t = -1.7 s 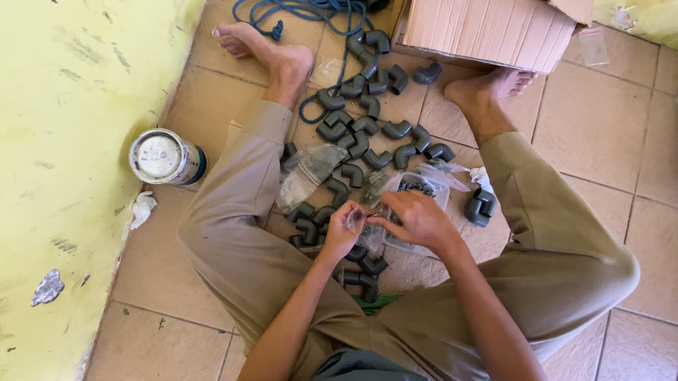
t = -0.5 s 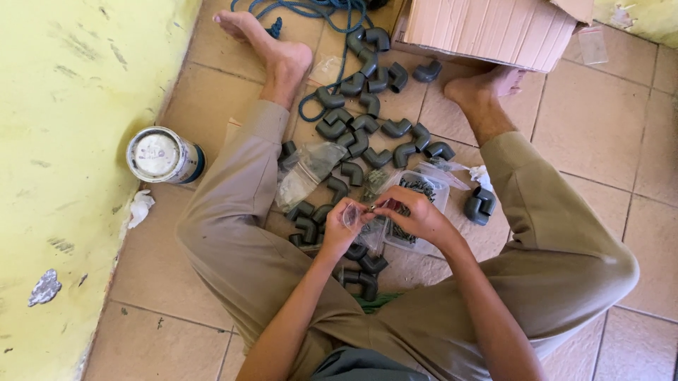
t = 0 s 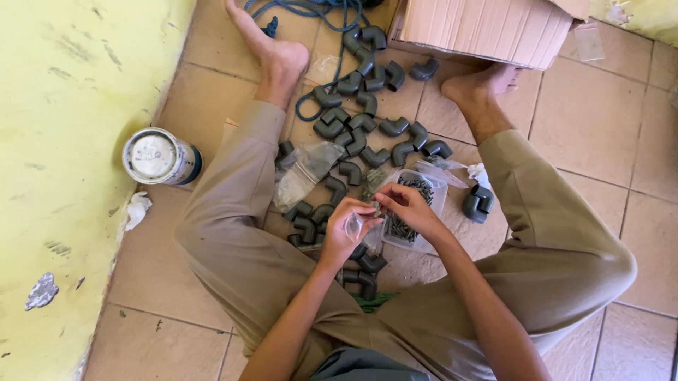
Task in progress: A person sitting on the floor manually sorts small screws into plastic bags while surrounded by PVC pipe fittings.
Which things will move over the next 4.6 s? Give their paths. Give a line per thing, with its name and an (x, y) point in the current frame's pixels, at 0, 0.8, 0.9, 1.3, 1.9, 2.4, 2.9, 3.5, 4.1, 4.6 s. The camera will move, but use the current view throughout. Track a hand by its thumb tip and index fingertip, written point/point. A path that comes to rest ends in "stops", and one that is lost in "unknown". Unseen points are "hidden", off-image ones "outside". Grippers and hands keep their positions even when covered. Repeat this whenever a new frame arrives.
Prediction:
left hand: (379, 220)/(372, 209) (377, 215)/(374, 214) (381, 219)/(375, 217) (381, 218)/(373, 216) (375, 214)/(373, 213) (383, 224)/(378, 214) (375, 215)/(377, 215) (370, 213)/(371, 218) (376, 218)/(375, 224) (375, 235)/(367, 241)

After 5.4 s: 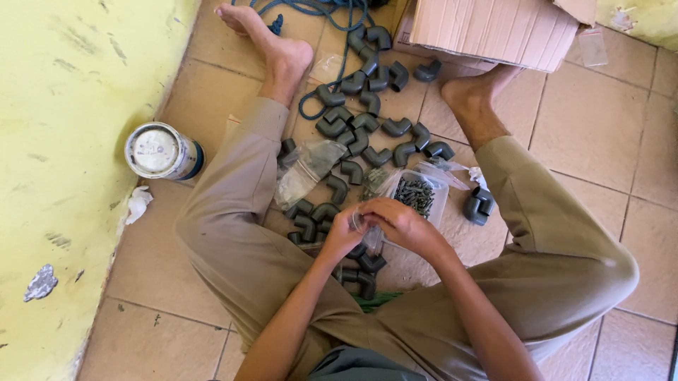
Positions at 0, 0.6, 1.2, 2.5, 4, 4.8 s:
small clear plastic bag: (357, 220) (357, 221) (357, 221) (390, 195) (360, 217) (361, 224)
left hand: (374, 222)/(373, 220) (382, 223)/(372, 222) (374, 224)/(368, 218) (359, 201)/(356, 191) (377, 215)/(369, 212) (371, 220)/(378, 216)
right hand: (373, 216)/(364, 210) (385, 215)/(383, 211) (365, 227)/(363, 218) (413, 200)/(414, 193) (404, 207)/(404, 193) (383, 222)/(387, 216)

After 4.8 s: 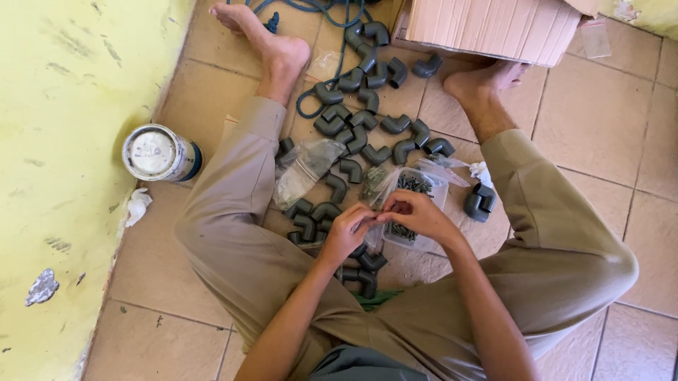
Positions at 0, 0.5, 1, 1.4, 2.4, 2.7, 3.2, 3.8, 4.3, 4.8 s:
small clear plastic bag: (360, 223) (361, 220) (361, 221) (362, 221) (361, 221) (362, 221) (363, 220) (373, 211) stops
handful of small dark screws: (386, 215) (400, 194) (411, 205) (399, 200) (399, 210) (399, 211) (395, 211) (422, 191) (408, 193) (398, 195)
left hand: (370, 219)/(377, 215) (379, 218)/(379, 216) (377, 217)/(379, 216) (379, 219)/(379, 216) (377, 218)/(378, 216) (377, 219)/(377, 217) (378, 220)/(379, 215) (393, 208)/(395, 202) (386, 201)/(387, 196) (389, 204)/(387, 196)
right hand: (383, 221)/(387, 215) (399, 203)/(400, 192) (413, 214)/(412, 210) (399, 205)/(398, 197) (398, 217)/(400, 215) (394, 215)/(397, 213) (392, 214)/(395, 210) (422, 200)/(423, 185) (409, 201)/(414, 187) (403, 201)/(406, 188)

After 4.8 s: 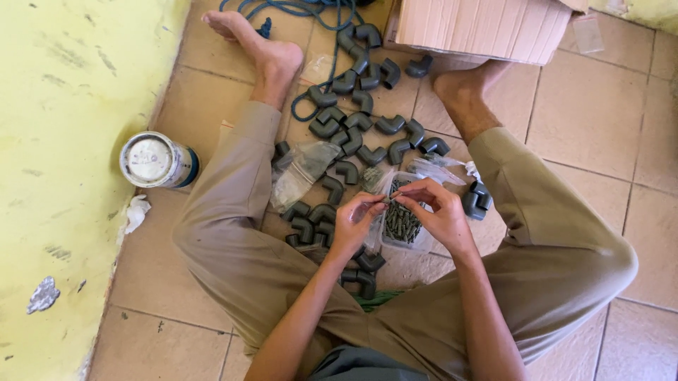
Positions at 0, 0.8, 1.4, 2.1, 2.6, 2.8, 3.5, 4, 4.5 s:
handful of small dark screws: (394, 196) (393, 199) (394, 204) stops
right hand: (399, 202)/(402, 189) (399, 205)/(399, 193) (398, 207)/(403, 203) (400, 206)/(401, 204) (393, 212)/(392, 202) (399, 202)/(394, 202) (396, 209)/(393, 206) (387, 210)/(395, 209) (389, 201)/(398, 213)

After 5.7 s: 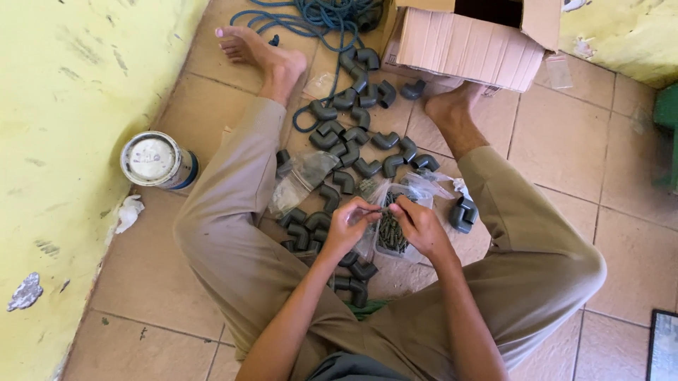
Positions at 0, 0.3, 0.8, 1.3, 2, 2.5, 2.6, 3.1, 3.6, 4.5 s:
small clear plastic bag: (360, 216) (361, 216) (359, 215) (363, 217) (371, 223) (373, 227) (373, 227) (373, 224) stops
left hand: (370, 219)/(375, 212) (375, 217)/(376, 213) (384, 214)/(379, 208) (382, 208)/(377, 205) (389, 221)/(382, 213) (392, 223)/(382, 223) (391, 222)/(382, 223) (387, 216)/(379, 221) (377, 216)/(376, 219) (379, 217)/(382, 216)
right hand: (394, 208)/(401, 221) (388, 208)/(396, 228) (404, 202)/(401, 191) (391, 203)/(387, 205) (392, 197)/(390, 197) (387, 201)/(389, 200) (389, 201)/(389, 201) (385, 203)/(390, 194) (376, 210)/(378, 208) (389, 208)/(382, 209)

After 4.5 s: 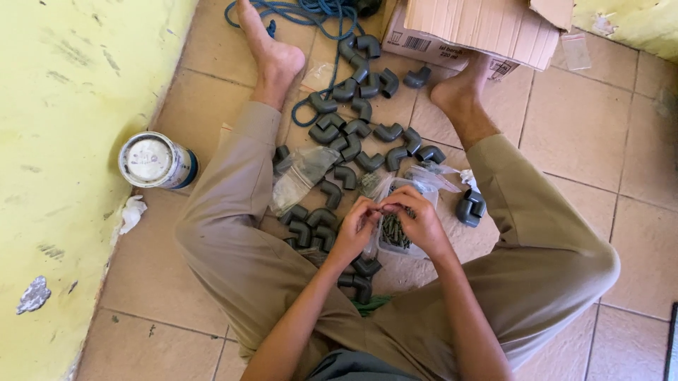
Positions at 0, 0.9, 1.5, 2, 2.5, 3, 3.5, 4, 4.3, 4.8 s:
handful of small dark screws: (382, 206) (385, 206) (387, 193) (378, 198) (375, 201) (368, 213) (370, 205) (389, 197) (400, 187) (388, 204)
left hand: (379, 214)/(382, 213) (390, 220)/(385, 212) (380, 216)/(377, 194) (386, 220)/(375, 193) (374, 228)/(374, 194) (368, 230)/(372, 195) (375, 220)/(379, 202) (384, 210)/(378, 204) (379, 207)/(381, 208) (372, 201)/(367, 195)
right hand: (388, 205)/(381, 206) (386, 208)/(388, 204) (393, 199)/(386, 192) (381, 204)/(376, 199) (383, 206)/(376, 202) (371, 220)/(366, 216) (371, 215)/(372, 202) (389, 198)/(391, 185) (399, 193)/(399, 181) (387, 213)/(387, 203)

